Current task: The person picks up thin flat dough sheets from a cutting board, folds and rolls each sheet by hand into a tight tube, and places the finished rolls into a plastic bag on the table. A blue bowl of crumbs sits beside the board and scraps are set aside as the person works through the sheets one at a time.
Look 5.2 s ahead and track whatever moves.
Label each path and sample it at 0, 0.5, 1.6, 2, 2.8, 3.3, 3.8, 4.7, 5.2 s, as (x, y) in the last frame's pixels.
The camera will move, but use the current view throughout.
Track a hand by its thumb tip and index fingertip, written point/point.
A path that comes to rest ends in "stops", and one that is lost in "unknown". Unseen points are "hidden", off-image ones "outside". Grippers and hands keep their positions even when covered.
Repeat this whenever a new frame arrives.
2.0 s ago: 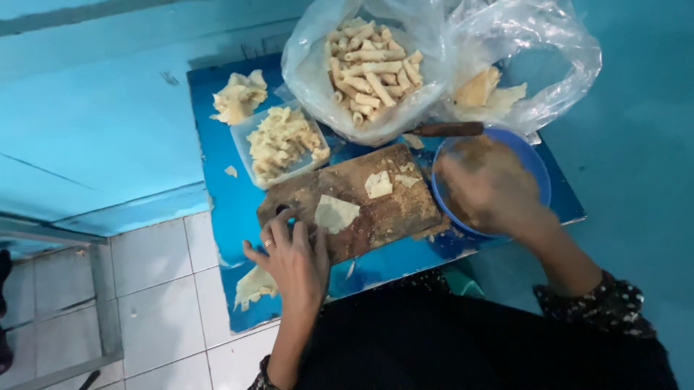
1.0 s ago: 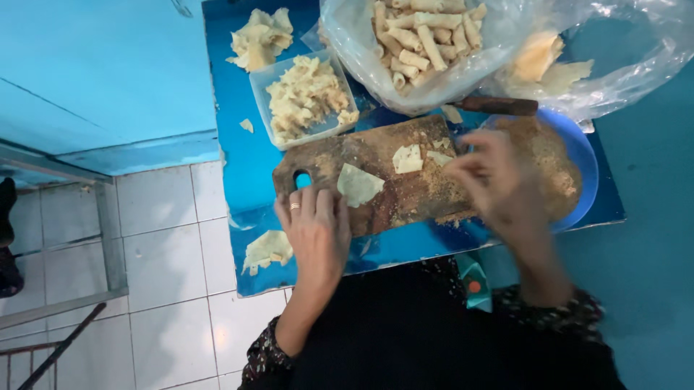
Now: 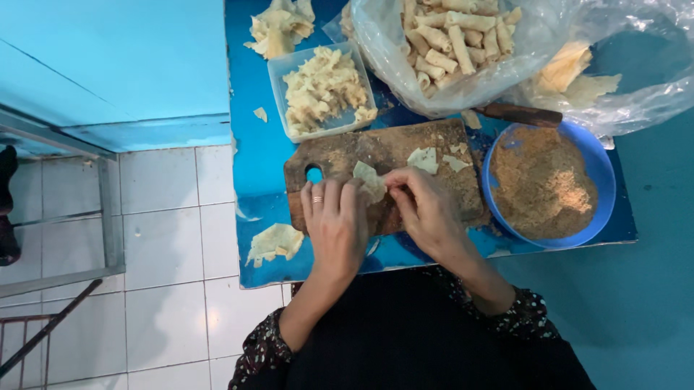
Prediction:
thin pale dough sheet: (369, 182) (364, 180) (359, 173) (364, 170) (364, 158) (412, 119) hidden hidden hidden
thin pale dough sheet: (275, 243) (275, 243) (275, 243) (275, 243) (275, 243) (283, 240) (348, 225) (368, 206) (379, 204)
left hand: (360, 195)/(357, 180) (351, 213)/(352, 194) (356, 177)/(352, 168) (354, 173)/(349, 157) (249, 223)/(240, 213) (283, 238)/(274, 235) (336, 231)/(328, 196) (351, 233)/(354, 215) (383, 245)/(364, 212)
right hand: (392, 189)/(389, 178) (379, 200)/(374, 185) (370, 175)/(372, 168) (375, 181)/(374, 174) (362, 143)/(373, 131) (426, 121)/(446, 103) (344, 237)/(328, 184) (365, 189)/(357, 154) (320, 138)/(300, 121)

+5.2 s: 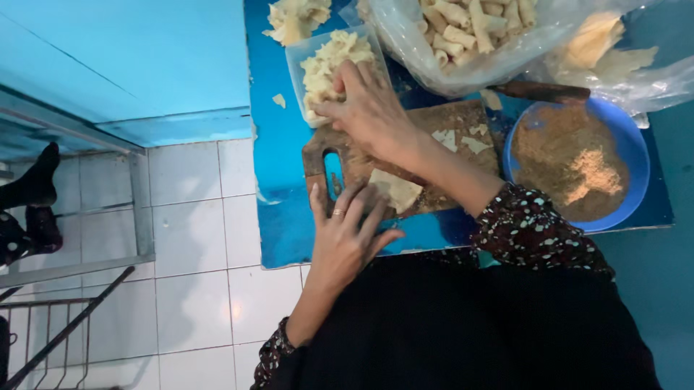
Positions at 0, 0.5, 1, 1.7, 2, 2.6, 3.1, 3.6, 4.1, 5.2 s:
thin pale dough sheet: (396, 191) (398, 190) (385, 195) (381, 197) (381, 197) (387, 196) (384, 197) (383, 195) (380, 195) (376, 191)
left hand: (401, 233)/(381, 200) (405, 234)/(387, 202) (395, 243)/(374, 213) (374, 235)/(364, 217) (355, 218)/(339, 207) (360, 213)/(351, 208) (371, 218)/(365, 210) (381, 217)/(381, 202) (376, 219)/(375, 206) (375, 212)/(371, 205)
right hand: (337, 126)/(318, 110) (356, 139)/(364, 123) (405, 194)/(373, 166) (516, 186)/(501, 158) (489, 167)/(513, 143) (417, 194)/(421, 176) (403, 201)/(408, 193) (404, 204)/(400, 192) (404, 221)/(381, 205) (388, 203)/(391, 195)

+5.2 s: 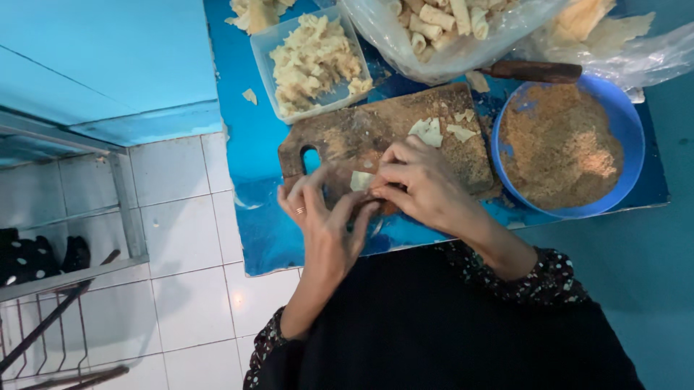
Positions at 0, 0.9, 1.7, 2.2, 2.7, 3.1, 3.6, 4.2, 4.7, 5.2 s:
thin pale dough sheet: (362, 183) (361, 181) (343, 147) hidden hidden hidden hidden hidden hidden hidden
stack of yellow dough sheets: (582, 17) (582, 17) (582, 17) (582, 17) (508, 13) (569, 8) (391, 163) (396, 114) (342, 172) (330, 186)
left hand: (363, 205)/(359, 198) (357, 198)/(351, 177) (321, 185)/(301, 168) (301, 178)/(274, 162) (291, 168)/(268, 152) (307, 175)/(285, 155) (297, 197)/(277, 184) (296, 197)/(273, 175) (322, 184)/(307, 152) (338, 203)/(305, 164)
right hand: (376, 195)/(378, 186) (373, 189)/(375, 180) (346, 179)/(343, 159) outside (509, 20)/outside outside (389, 164)/(394, 141) (399, 111)/(402, 87) (377, 169)/(395, 111) (354, 188)/(346, 176)

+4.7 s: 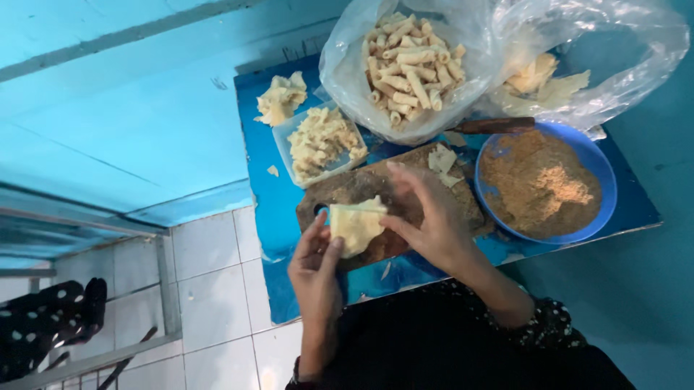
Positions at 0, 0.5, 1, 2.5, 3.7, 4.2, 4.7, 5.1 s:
stack of yellow dough sheets: (355, 225) (345, 239) (350, 239) (343, 259) (285, 272) stops
thin triangular dough sheet: hidden hidden hidden (384, 225) (373, 208) stops
thin triangular dough sheet: hidden hidden hidden hidden (339, 254) (343, 255) (391, 251) (398, 242)
small torn dough piece: hidden hidden hidden hidden (424, 187) (391, 224) hidden hidden
left hand: (339, 239)/(324, 212) (355, 255)/(322, 223) (365, 254)/(346, 230) (331, 262)/(326, 247) (321, 256)/(324, 247) (322, 258)/(317, 251) (371, 256)/(360, 250) (386, 245)/(377, 239)
right hand: (385, 220)/(393, 170) (367, 240)/(359, 229) (377, 248)/(375, 239) (411, 222)/(402, 216) (426, 197)/(441, 176) (403, 238)/(391, 232) (400, 246)/(399, 205) (403, 232)/(396, 201)

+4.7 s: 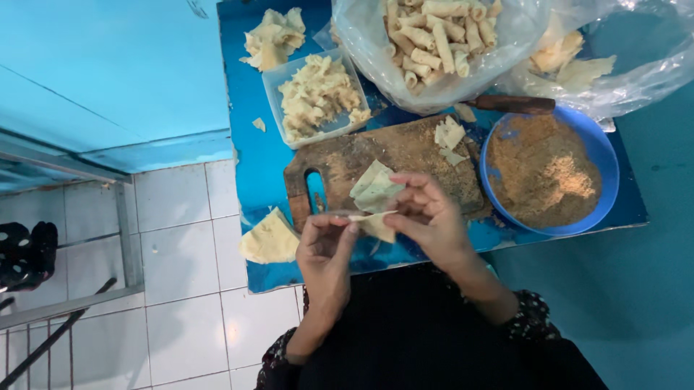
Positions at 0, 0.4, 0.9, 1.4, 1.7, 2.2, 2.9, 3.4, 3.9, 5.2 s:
thin triangular dough sheet: (376, 224) (386, 216) (403, 203) (405, 192) (400, 192) (400, 199) (396, 199) (400, 198) (404, 193) (395, 197)
left hand: (356, 227)/(345, 220) (373, 218)/(364, 211) (387, 216)/(384, 195) (390, 212)/(387, 192) (384, 213)/(385, 189) (384, 220)/(391, 192) (382, 219)/(388, 192) (385, 221)/(389, 191) (389, 218)/(393, 189) (387, 230)/(394, 201)
right hand: (386, 220)/(390, 177) (392, 206)/(389, 173) (383, 145)/(344, 121) (334, 125)/(332, 128) (339, 130)/(340, 113) (423, 196)/(385, 182) (428, 198)/(385, 191) (422, 170)/(376, 149) (355, 122)/(350, 121) (422, 200)/(385, 186)

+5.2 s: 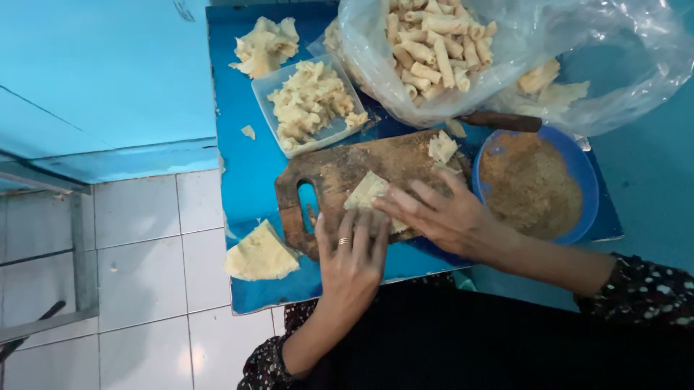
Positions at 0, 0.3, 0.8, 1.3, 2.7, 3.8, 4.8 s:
thin triangular dough sheet: (383, 210) (379, 209) (363, 212) (357, 218) (373, 215) (371, 219) (375, 221)
left hand: (375, 244)/(382, 214) (368, 248)/(375, 217) (353, 250)/(363, 220) (331, 243)/(338, 228) (354, 233)/(350, 229) (356, 232)/(351, 231) (364, 226)/(360, 217)
right hand: (410, 214)/(374, 199) (400, 186)/(368, 163) (498, 209)/(475, 170) (497, 230)/(474, 205) (401, 224)/(399, 212) (389, 228)/(396, 218) (396, 223)/(399, 217)

